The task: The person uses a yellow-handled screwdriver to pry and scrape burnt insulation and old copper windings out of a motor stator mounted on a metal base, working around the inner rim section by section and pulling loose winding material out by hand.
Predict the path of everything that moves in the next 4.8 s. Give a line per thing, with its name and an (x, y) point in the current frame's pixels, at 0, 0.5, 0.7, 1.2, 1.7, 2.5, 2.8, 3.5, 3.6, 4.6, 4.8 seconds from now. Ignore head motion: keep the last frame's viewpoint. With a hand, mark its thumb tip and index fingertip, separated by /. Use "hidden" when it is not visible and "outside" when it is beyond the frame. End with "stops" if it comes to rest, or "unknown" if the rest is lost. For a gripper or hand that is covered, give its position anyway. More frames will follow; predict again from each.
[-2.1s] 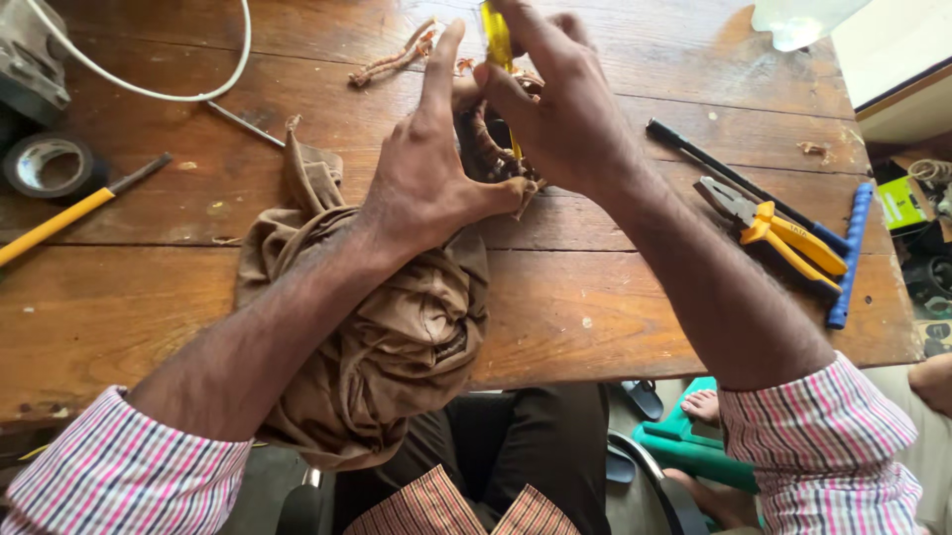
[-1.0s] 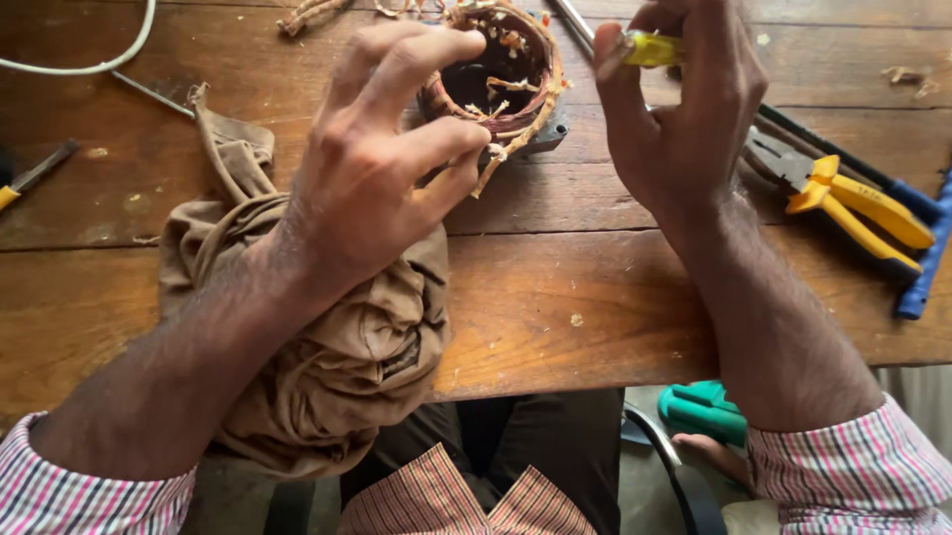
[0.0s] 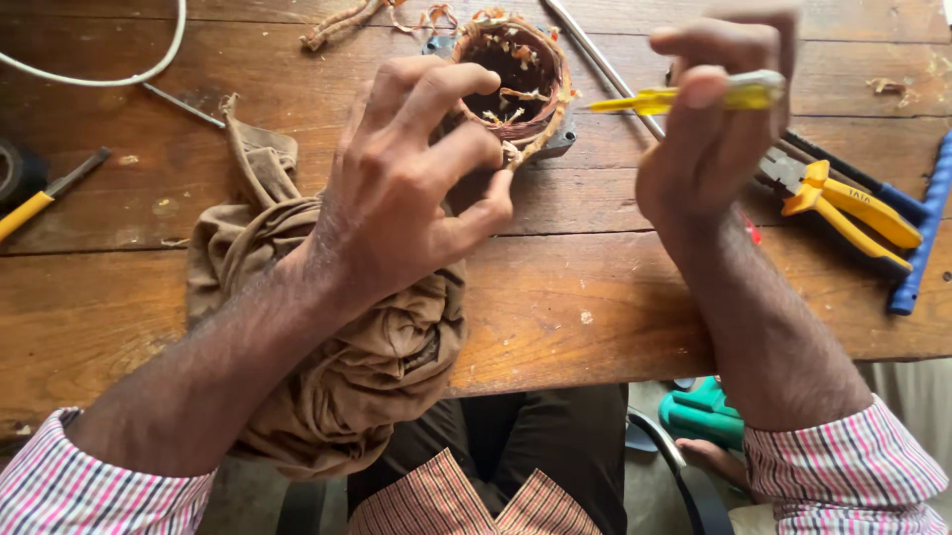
yellow-handled screwdriver: (687, 98) (635, 129) (639, 105) (657, 116) (653, 110) (593, 151) (602, 163) (641, 131) (636, 117) (605, 118) (604, 112)
motor stator with copper windings: (506, 86) (501, 88) (500, 87) (501, 86) (500, 76) (492, 69) (493, 70) (495, 76) stops
left hand: (509, 171)/(482, 158) (503, 205)/(498, 173) (507, 200)/(492, 175) (519, 201)/(518, 152) (504, 159)/(495, 136) (490, 109)/(457, 96) (494, 111)/(453, 102) (487, 165)/(432, 155) (490, 167)/(430, 162) (499, 173)/(497, 110) (498, 172)/(496, 103)
right hand: (700, 70)/(678, 51) (634, 115)/(628, 99) (662, 75)/(624, 96) (632, 76)/(629, 138) (669, 83)/(650, 80) (584, 146)/(568, 124) (581, 140)/(571, 134) (654, 118)/(642, 94) (652, 121)/(650, 90) (619, 96)/(625, 85) (624, 102)/(633, 86)

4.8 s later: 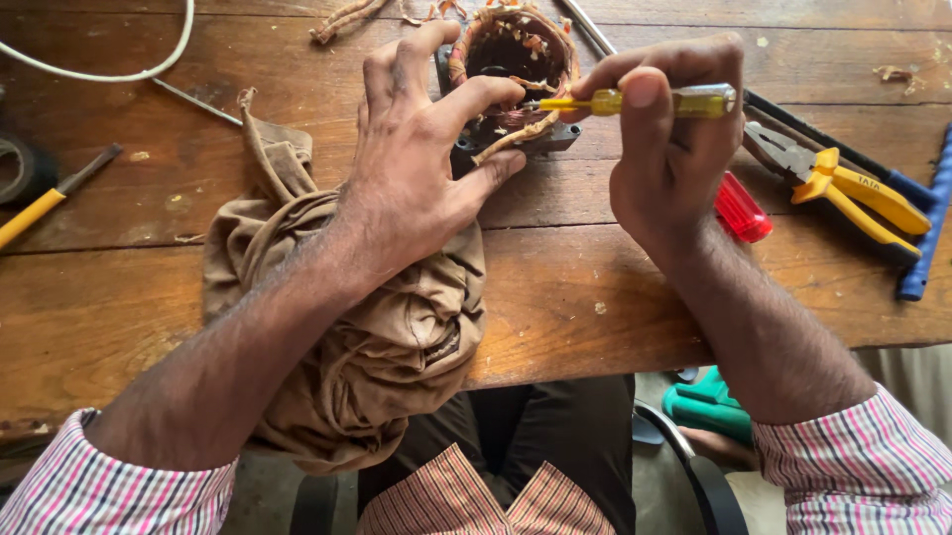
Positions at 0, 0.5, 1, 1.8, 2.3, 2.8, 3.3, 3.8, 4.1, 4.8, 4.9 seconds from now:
yellow-handled screwdriver: (625, 103) (627, 112) (626, 109) (614, 108) (611, 89) (608, 93) (605, 92) (595, 89) (606, 97) (572, 176) (581, 171)
left hand: (515, 168)/(513, 99) (516, 164)/(490, 95) (520, 165)/(501, 108) (503, 167)/(515, 105) (511, 166)/(479, 121) (505, 155)/(493, 136) (503, 159)/(502, 130) (517, 142)/(502, 126) (519, 178)/(493, 142) (502, 202)/(500, 177) (493, 212)/(497, 180)
right hand: (645, 91)/(652, 77) (649, 95)/(654, 82) (641, 92)/(646, 80) (618, 98)/(621, 86) (603, 61)/(603, 74) (591, 74)/(596, 81) (582, 74)/(594, 81) (570, 74)/(586, 79) (579, 82)/(591, 84) (528, 167)/(525, 132) (519, 166)/(520, 136)

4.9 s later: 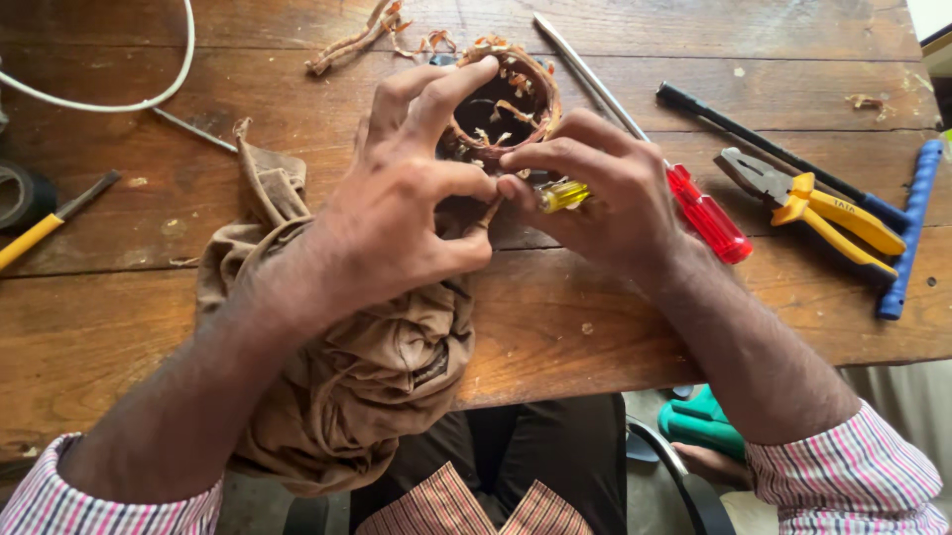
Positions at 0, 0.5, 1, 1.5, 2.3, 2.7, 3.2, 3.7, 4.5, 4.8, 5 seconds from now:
yellow-handled screwdriver: (565, 195) (539, 202) (548, 201) (559, 212) (543, 239) (590, 199) (516, 291) (657, 117) (564, 213) (571, 220) (676, 196)
left hand: (481, 233)/(484, 203) (464, 161)/(477, 111) (482, 162)/(478, 132) (495, 167)/(478, 136) (498, 162)/(476, 135) (502, 164)/(480, 137) (509, 157)/(479, 139) (480, 173)/(487, 139) stops
right hand: (505, 190)/(506, 161) (486, 202)/(515, 174) (515, 194)/(511, 167) (518, 197)/(509, 185) (508, 207)/(516, 202) (523, 173)/(539, 172) (499, 232)/(503, 232) (662, 101)/(658, 56) (520, 175)/(527, 164) (529, 176)/(535, 158) (599, 140)/(603, 122)

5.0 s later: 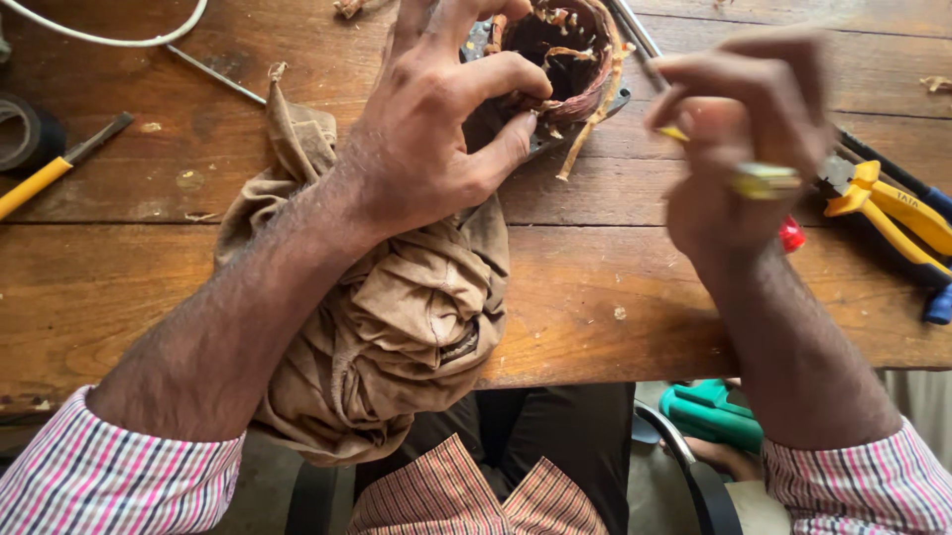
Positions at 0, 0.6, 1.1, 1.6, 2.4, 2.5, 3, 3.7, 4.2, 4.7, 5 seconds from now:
yellow-handled screwdriver: (736, 168) (647, 186) (627, 206) (667, 150) (684, 92) (701, 91) (631, 200) (611, 125) (597, 127) (612, 122) (612, 124)
left hand: (526, 126)/(530, 94) (538, 146)/(532, 100) (533, 146)/(527, 100) (530, 144)/(527, 96) (506, 56)/(487, 82) (524, 55)/(495, 32) (515, 76)/outside (507, 59)/outside (510, 49)/outside (515, 50)/outside (522, 52)/outside
right hand: (658, 99)/(662, 79) (597, 155)/(610, 148) (578, 159)/(580, 157) (646, 106)/(626, 130) (660, 48)/(663, 54) (686, 52)/(692, 48) (615, 169)/(612, 160) (607, 102)/(609, 115) (605, 99)/(606, 124) (595, 115)/(588, 117) (589, 122)/(589, 112)

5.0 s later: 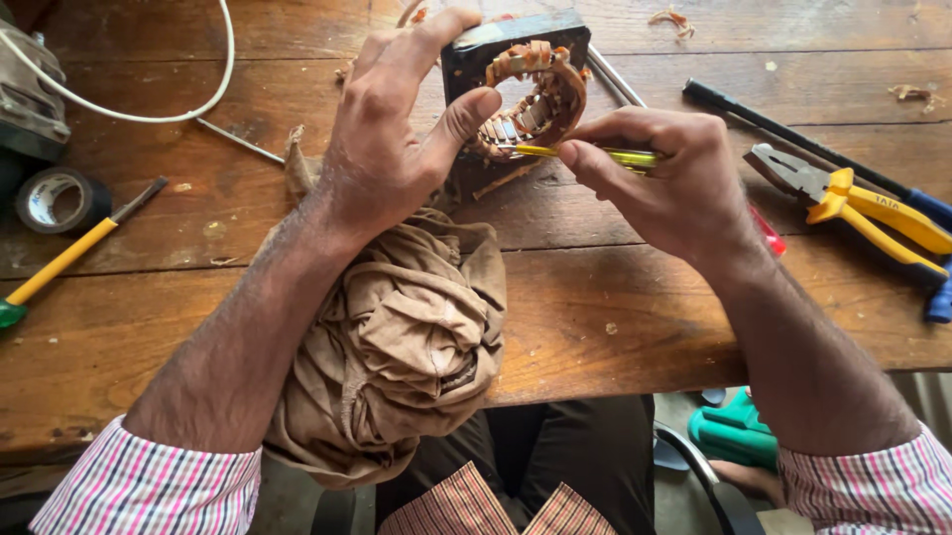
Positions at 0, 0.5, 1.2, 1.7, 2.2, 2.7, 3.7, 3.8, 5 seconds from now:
yellow-handled screwdriver: (592, 155) (582, 162) (612, 151) (614, 173) (600, 204) (596, 216) (643, 175) (653, 177) (592, 188)
motor stator with copper windings: (519, 98) (517, 100) (529, 104) (534, 108) (532, 104) (538, 103) (523, 94) (518, 95) (519, 112)
left hand: (499, 101)/(471, 29) (487, 103)/(472, 32) (496, 112)/(475, 42) (527, 166)/(495, 91) (531, 168)/(496, 85) (535, 183)/(518, 88) (515, 137)/(490, 84) (503, 127)/(484, 75) (475, 78)/(475, 47)
right hand: (569, 155)/(571, 145) (572, 162)/(580, 171) (586, 145)/(600, 139) (565, 168)/(590, 163) (551, 201)/(571, 191) (552, 214)/(570, 196) (614, 145)/(613, 144) (606, 145)/(592, 142) (532, 176)/(525, 134)

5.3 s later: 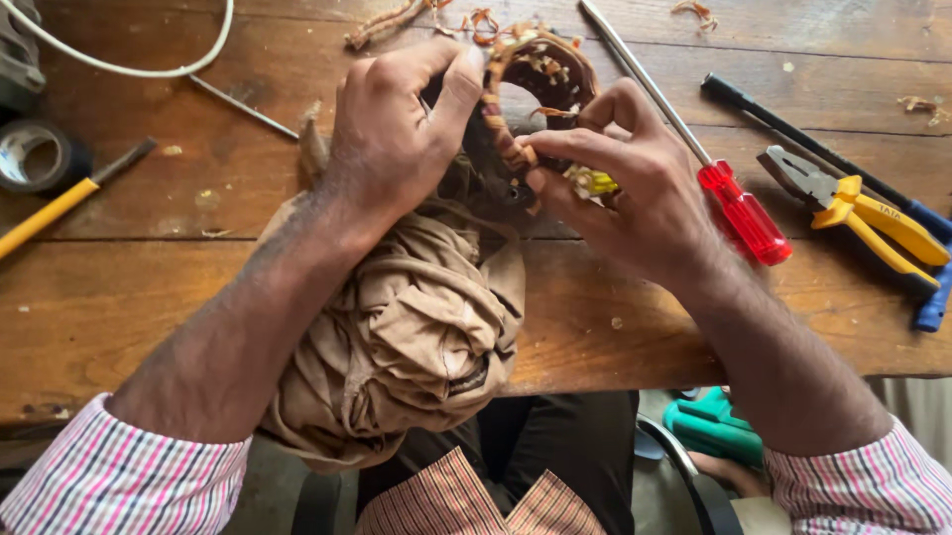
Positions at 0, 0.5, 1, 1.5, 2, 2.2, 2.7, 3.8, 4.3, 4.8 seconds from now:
yellow-handled screwdriver: (593, 183) (592, 200) (579, 219) (676, 180) (597, 254) (592, 251) (549, 256) (667, 207) (630, 243) (613, 266)
motor stator with copper windings: (524, 111) (529, 121) (532, 120) (532, 121) (529, 122) (528, 121) (526, 119) (526, 114) (553, 157) (553, 167)
left hand: (469, 63)/(470, 77) (492, 71)/(487, 68) (497, 113)/(500, 100) (532, 177)/(533, 111) (523, 211)/(549, 94) (518, 218)/(546, 94) (518, 219)/(531, 122) (500, 95)/(468, 62) (519, 145)/(514, 83) (515, 162)/(516, 96)
right hand: (535, 187)/(532, 142) (522, 208)/(536, 170) (522, 206)/(526, 184) (725, 179)/(656, 141) (592, 271)/(587, 219) (567, 254)/(574, 220) (523, 248)/(534, 226) (698, 233)/(670, 165) (637, 220)/(639, 211) (606, 241)/(609, 235)

